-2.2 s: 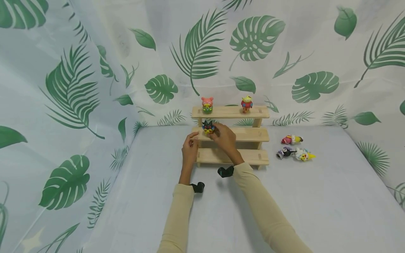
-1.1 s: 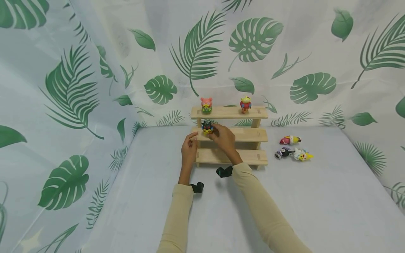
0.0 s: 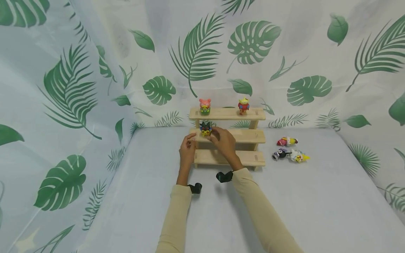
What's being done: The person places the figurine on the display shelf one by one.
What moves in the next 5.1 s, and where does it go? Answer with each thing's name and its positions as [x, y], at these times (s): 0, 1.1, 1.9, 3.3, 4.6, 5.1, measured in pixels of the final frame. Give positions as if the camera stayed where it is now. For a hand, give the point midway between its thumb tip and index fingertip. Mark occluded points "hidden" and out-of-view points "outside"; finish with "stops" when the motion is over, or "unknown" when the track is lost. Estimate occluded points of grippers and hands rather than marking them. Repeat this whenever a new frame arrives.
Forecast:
right hand: [217, 132] [225, 136] [262, 142] [306, 155] [299, 157] [304, 156]

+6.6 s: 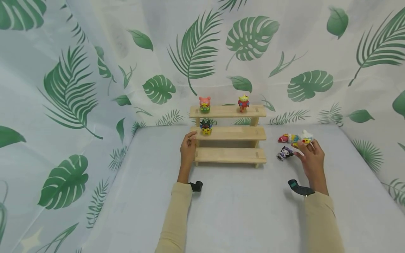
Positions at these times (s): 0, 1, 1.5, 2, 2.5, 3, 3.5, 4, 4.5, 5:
white-haired yellow figurine: [305, 139] [277, 130] [257, 127] [248, 126] [245, 126] stops
right hand: [307, 138] [278, 131] [260, 127] [251, 126] stops

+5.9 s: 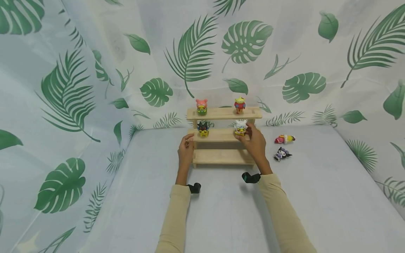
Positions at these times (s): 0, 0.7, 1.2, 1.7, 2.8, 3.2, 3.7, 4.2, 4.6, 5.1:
right hand: [247, 130] [254, 132] [282, 139] [292, 153] [288, 154] [287, 154] [288, 153] [287, 155] [290, 154] [283, 152]

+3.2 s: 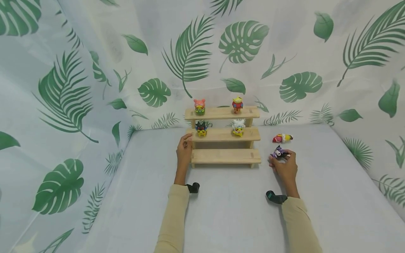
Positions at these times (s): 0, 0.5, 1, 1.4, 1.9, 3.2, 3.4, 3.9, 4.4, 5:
purple and black figurine: [278, 153] [281, 152] [280, 154] [278, 153] [279, 151] [230, 149] [228, 149] [220, 148] [207, 150] [200, 150]
right hand: [285, 153] [286, 152] [285, 154] [287, 153] [281, 151] [236, 151] [234, 150] [226, 151] [214, 153] [207, 151]

